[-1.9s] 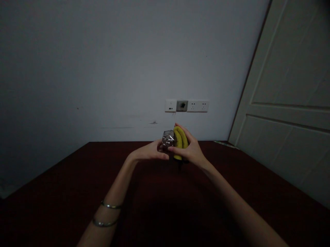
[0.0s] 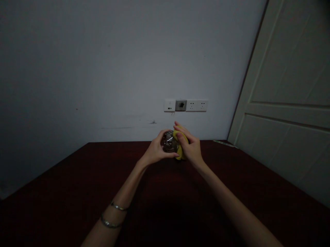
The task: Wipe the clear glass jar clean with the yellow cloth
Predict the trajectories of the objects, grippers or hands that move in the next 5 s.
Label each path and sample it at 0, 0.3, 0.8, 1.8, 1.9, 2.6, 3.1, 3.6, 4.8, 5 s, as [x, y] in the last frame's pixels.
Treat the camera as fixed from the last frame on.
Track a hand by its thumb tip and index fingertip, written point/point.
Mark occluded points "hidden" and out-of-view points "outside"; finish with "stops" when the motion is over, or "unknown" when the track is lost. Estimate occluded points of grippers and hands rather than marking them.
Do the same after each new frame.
yellow cloth: [179, 144] [180, 140] [182, 141] [179, 137] [182, 141] [184, 142] [177, 137] [179, 139] [180, 140] [183, 143]
right hand: [177, 134]/[173, 128] [174, 137]/[170, 130] [174, 136]/[171, 130] [174, 138]/[170, 132] [176, 134]/[173, 129] [178, 133]/[174, 128] [171, 142]/[167, 134] [175, 142]/[169, 134] [177, 137]/[172, 129] [179, 131]/[175, 126]

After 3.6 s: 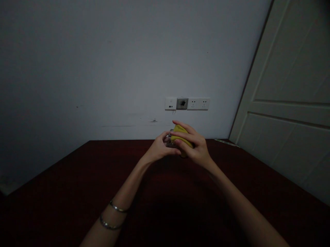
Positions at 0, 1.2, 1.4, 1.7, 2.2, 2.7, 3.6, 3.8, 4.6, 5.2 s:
yellow cloth: [181, 137] [182, 138] [186, 141] [184, 140] [183, 138] [184, 138] [186, 142] [185, 140] [178, 138] [184, 138]
left hand: [182, 153]/[176, 135] [182, 148]/[174, 131] [183, 152]/[176, 132] [179, 142]/[175, 134] [176, 139]/[177, 137] [178, 154]/[170, 122] [184, 161]/[178, 130] [184, 161]/[178, 130] [179, 153]/[175, 131] [183, 151]/[177, 131]
right hand: [177, 140]/[171, 132] [180, 135]/[174, 127] [182, 128]/[177, 123] [183, 139]/[178, 122] [171, 148]/[178, 122] [175, 136]/[176, 125] [181, 129]/[174, 125] [180, 131]/[174, 126] [172, 142]/[167, 135] [180, 135]/[175, 128]

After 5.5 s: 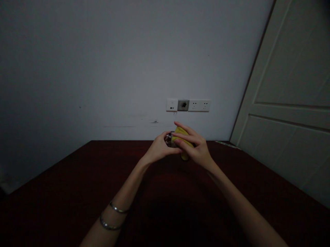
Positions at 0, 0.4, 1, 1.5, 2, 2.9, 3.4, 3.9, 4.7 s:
yellow cloth: [182, 141] [186, 141] [188, 144] [188, 146] [186, 141] [185, 140] [183, 142] [187, 142] [181, 139]
left hand: [183, 152]/[178, 135] [185, 151]/[179, 134] [183, 158]/[180, 135] [182, 161]/[180, 134] [181, 144]/[180, 142] [180, 152]/[176, 132] [181, 154]/[177, 132] [183, 159]/[180, 130] [181, 154]/[178, 136]
right hand: [177, 140]/[172, 133] [180, 135]/[176, 128] [186, 130]/[180, 127] [184, 131]/[178, 129] [177, 154]/[176, 126] [174, 142]/[177, 125] [182, 134]/[178, 123] [186, 128]/[180, 124] [175, 140]/[169, 135]

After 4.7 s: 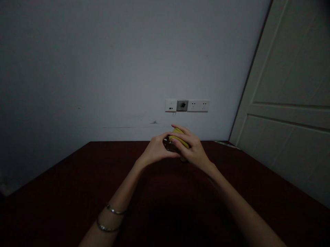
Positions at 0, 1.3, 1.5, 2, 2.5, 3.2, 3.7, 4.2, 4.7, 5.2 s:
yellow cloth: [180, 139] [181, 141] [184, 145] [184, 144] [185, 146] [183, 141] [184, 139] [180, 141] [183, 143] [184, 144]
left hand: [180, 155]/[177, 137] [180, 151]/[178, 140] [183, 152]/[180, 138] [181, 152]/[179, 137] [180, 152]/[180, 140] [171, 138]/[175, 140] [180, 154]/[173, 128] [180, 155]/[173, 130] [181, 157]/[177, 129] [182, 158]/[179, 133]
right hand: [174, 141]/[167, 135] [174, 139]/[169, 136] [181, 133]/[176, 129] [183, 133]/[178, 126] [182, 131]/[177, 127] [172, 150]/[178, 125] [174, 138]/[177, 124] [178, 139]/[173, 126] [179, 135]/[173, 129] [181, 133]/[175, 129]

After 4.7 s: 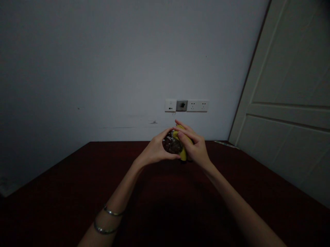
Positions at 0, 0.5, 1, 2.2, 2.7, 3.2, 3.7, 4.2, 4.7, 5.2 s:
clear glass jar: [173, 143] [174, 143] [174, 141] [173, 139] [168, 138] [172, 140] [171, 140] [173, 142] [172, 144] [175, 142]
left hand: [181, 157]/[176, 128] [182, 158]/[178, 133] [180, 155]/[177, 132] [179, 150]/[177, 133] [177, 141]/[174, 129] [178, 159]/[172, 125] [180, 154]/[173, 128] [180, 156]/[177, 128] [181, 158]/[179, 135] [182, 157]/[177, 133]
right hand: [178, 135]/[172, 129] [180, 133]/[174, 128] [181, 132]/[176, 126] [182, 135]/[177, 125] [170, 152]/[172, 127] [173, 142]/[177, 122] [177, 138]/[173, 124] [179, 135]/[173, 126] [175, 140]/[169, 132] [179, 133]/[173, 127]

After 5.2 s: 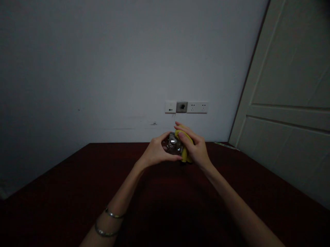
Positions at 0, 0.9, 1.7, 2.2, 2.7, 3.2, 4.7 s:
clear glass jar: [175, 144] [171, 143] [170, 138] [172, 141] [170, 144] [171, 142] [174, 144]
yellow cloth: [185, 146] [179, 139] [182, 142] [185, 143] [183, 142] [184, 142] [184, 146]
left hand: [182, 159]/[177, 135] [179, 153]/[177, 139] [180, 150]/[177, 136] [179, 147]/[177, 141] [175, 149]/[175, 136] [177, 160]/[171, 127] [184, 157]/[178, 135]
right hand: [179, 135]/[173, 129] [173, 141]/[169, 133] [176, 142]/[172, 134] [176, 154]/[175, 126] [172, 157]/[176, 127] [174, 143]/[177, 125] [178, 134]/[173, 131]

